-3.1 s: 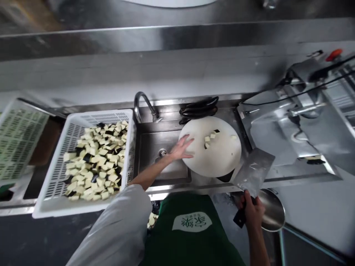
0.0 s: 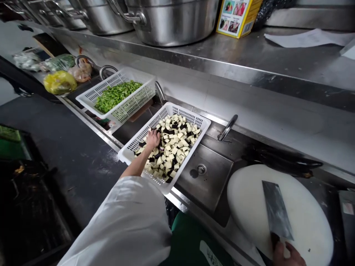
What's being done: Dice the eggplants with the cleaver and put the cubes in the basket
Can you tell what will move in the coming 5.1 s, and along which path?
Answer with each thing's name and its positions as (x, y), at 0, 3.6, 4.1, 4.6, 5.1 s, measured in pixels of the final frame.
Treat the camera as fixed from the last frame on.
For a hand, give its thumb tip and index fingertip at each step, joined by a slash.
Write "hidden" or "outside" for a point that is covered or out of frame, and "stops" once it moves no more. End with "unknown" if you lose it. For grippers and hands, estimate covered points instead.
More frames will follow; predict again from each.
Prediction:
cleaver with black handle: (277, 214) hidden hidden (272, 210) (271, 209)
left hand: (159, 133)/(158, 131) (186, 141)/(183, 132) (175, 137)/(173, 129) (162, 139)/(160, 134) (245, 163)/(248, 165)

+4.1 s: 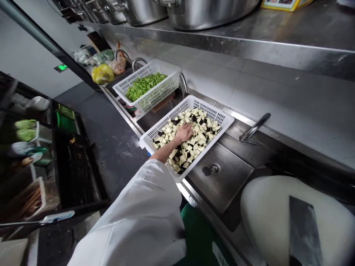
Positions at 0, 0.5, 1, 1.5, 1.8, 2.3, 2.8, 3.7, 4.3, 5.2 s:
thick dark eggplant: (317, 180) (317, 180) (317, 180) (329, 182) (332, 191) outside outside (269, 263) outside (44, 196)
curved dark eggplant: (328, 172) (328, 172) (328, 172) (328, 172) (328, 172) (328, 172) (348, 176) (200, 231) outside (40, 215)
left hand: (192, 131)/(191, 123) (179, 131)/(177, 126) (269, 170)/(273, 173) (320, 171)/(298, 157) (316, 193)/(301, 172) (342, 215)/(327, 207) (330, 175)/(312, 163) (156, 214)/(169, 202) outside/(27, 258) (38, 205)/(39, 202)

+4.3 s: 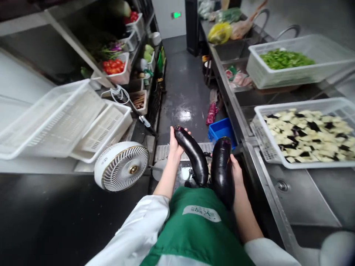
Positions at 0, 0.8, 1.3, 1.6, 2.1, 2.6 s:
thick dark eggplant: (222, 171) (182, 108) (176, 76) (169, 55) (136, 16) (125, 23)
curved dark eggplant: (194, 154) (165, 114) (164, 76) (152, 52) (117, 17) hidden
left hand: (170, 124)/(186, 128) (162, 105)/(166, 104) (160, 71)/(164, 70) (149, 46)/(151, 49) (113, 13)/(105, 13) unknown
right hand: (229, 154)/(214, 149) (179, 95)/(172, 97) (174, 66)/(170, 68) (166, 46)/(164, 50) (131, 7)/(130, 8) (118, 13)/(116, 15)

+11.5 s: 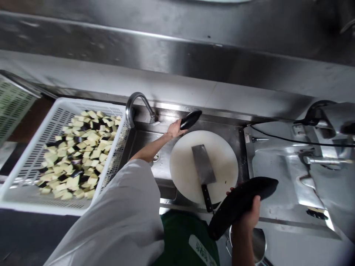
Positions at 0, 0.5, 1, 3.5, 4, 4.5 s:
long dark eggplant: (242, 203) (199, 205) hidden hidden hidden outside
short dark eggplant: (190, 120) (128, 211) outside hidden hidden hidden
left hand: (186, 130)/(183, 119) (111, 218)/(145, 182) outside unknown
right hand: (256, 194)/(242, 185) (197, 197)/(212, 172) unknown

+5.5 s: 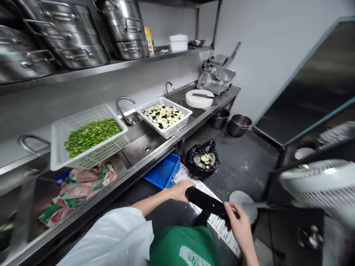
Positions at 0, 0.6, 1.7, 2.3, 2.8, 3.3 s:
long dark eggplant: (208, 203) (209, 124) (205, 96) (184, 102) (177, 101) (177, 103)
left hand: (190, 205)/(197, 191) (212, 133)/(206, 128) (198, 93)/(199, 97) (187, 99)/(183, 103) unknown
right hand: (224, 203)/(224, 208) (211, 112)/(212, 117) (213, 94)/(211, 96) (177, 98)/(174, 98) (173, 98)/(172, 101) (171, 93)/(170, 98)

